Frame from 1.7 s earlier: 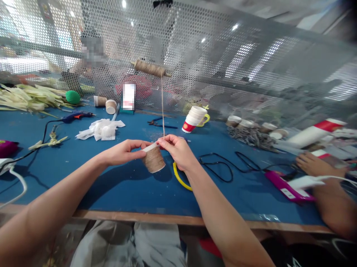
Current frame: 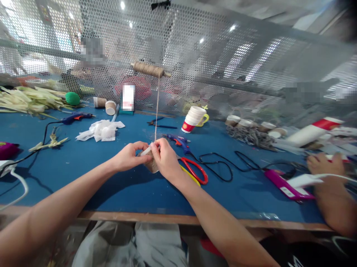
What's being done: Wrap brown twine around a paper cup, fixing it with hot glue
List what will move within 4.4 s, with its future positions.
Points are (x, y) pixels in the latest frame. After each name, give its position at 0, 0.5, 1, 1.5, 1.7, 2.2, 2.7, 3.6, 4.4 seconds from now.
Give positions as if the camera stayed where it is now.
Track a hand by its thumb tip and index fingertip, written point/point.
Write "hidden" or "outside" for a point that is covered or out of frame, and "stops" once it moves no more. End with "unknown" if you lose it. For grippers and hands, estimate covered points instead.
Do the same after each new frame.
twine-wrapped paper cup: (151, 161) (154, 159) (154, 159) (151, 161) (152, 161) (153, 162) (154, 180) (150, 156) (148, 151)
blue hot glue gun: (180, 142) (180, 142) (180, 142) (180, 142) (180, 142) (180, 142) (180, 142) (178, 139) (172, 144)
spool of brown twine: (149, 70) (149, 70) (149, 70) (149, 70) (149, 70) (148, 66) (159, 63) (150, 69) (150, 69)
left hand: (152, 156)/(152, 154) (151, 156)/(150, 155) (151, 157)/(151, 155) (149, 153)/(147, 157) (149, 155)/(146, 157) (150, 158)/(146, 159) (146, 166)/(144, 166) (147, 153)/(145, 155) (144, 148)/(141, 150)
right hand: (153, 144)/(154, 149) (158, 138)/(160, 141) (156, 140)/(159, 143) (153, 144)/(156, 146) (153, 139)/(155, 140) (159, 98)/(154, 97) (152, 176)/(152, 175) (179, 143)/(179, 143) (166, 151)/(168, 155)

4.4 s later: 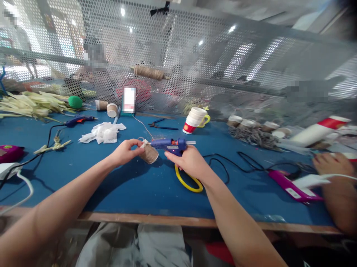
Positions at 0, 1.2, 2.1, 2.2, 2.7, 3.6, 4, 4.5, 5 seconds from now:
right hand: (167, 153)/(169, 156) (168, 154)/(171, 159) (169, 154)/(172, 160) (169, 154)/(172, 160) (170, 152)/(174, 157) (170, 152)/(176, 160) (170, 155)/(174, 161) (170, 153)/(176, 161) (170, 151)/(177, 159)

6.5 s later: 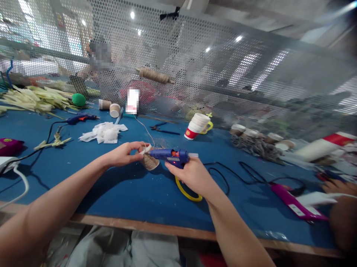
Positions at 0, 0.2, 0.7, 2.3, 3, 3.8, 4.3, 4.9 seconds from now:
twine-wrapped paper cup: (151, 159) (151, 159) (150, 159) (151, 159) (154, 159) (157, 165) stops
blue hot glue gun: (174, 156) (174, 155) (179, 151) hidden hidden (184, 148) stops
left hand: (145, 156)/(140, 158) (145, 155)/(141, 158) (145, 156)/(141, 159) (146, 158)/(142, 161) (147, 155)/(143, 159) (150, 159)/(148, 163) (149, 159)/(147, 164) (151, 168)/(152, 162)

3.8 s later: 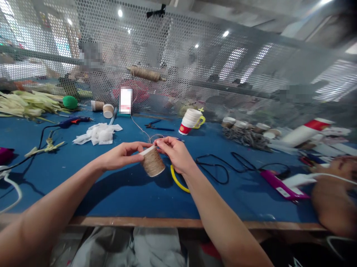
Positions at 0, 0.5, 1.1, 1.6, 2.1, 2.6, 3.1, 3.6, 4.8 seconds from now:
left hand: (145, 157)/(143, 161) (144, 157)/(142, 162) (147, 165)/(147, 159) (147, 159)/(143, 159) (148, 160)/(145, 159) (148, 159)/(145, 160) (148, 160)/(149, 157) (146, 155)/(144, 157) (142, 156)/(141, 157)
right hand: (156, 141)/(157, 143) (157, 140)/(156, 146) (156, 143)/(156, 147) (152, 146)/(153, 149) (152, 146)/(153, 149) (153, 145)/(153, 147) (153, 145)/(153, 148) (149, 148)/(151, 150) (175, 145)/(175, 144)

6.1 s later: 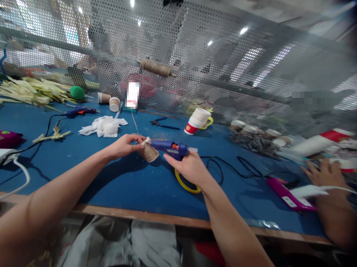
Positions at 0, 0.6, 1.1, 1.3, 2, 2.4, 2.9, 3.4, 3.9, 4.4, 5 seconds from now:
blue hot glue gun: (173, 148) (174, 149) (174, 149) (175, 147) (176, 147) (179, 143) (179, 144) (176, 149) (175, 149) (178, 143) (179, 143)
right hand: (166, 155)/(167, 156) (166, 155)/(168, 158) (166, 155)/(167, 158) (168, 153)/(169, 157) (168, 154)/(174, 164) (170, 151)/(177, 161) (169, 152)/(176, 162) (167, 156)/(171, 161) (167, 157)/(170, 161) (170, 151)/(178, 161) (170, 151)/(177, 159)

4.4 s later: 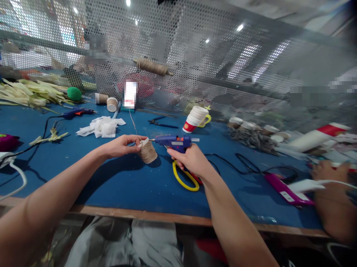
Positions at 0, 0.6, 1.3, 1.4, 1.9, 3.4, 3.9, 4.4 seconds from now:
blue hot glue gun: (176, 142) (176, 142) (176, 142) (176, 143) (171, 149) (180, 135) (174, 137) (183, 141)
right hand: (168, 150)/(175, 159) (167, 150)/(175, 158) (167, 151)/(174, 159) (167, 152)/(174, 160) (163, 156)/(163, 157) (176, 137)/(178, 142) (174, 134)/(178, 138) (144, 138)/(145, 140)

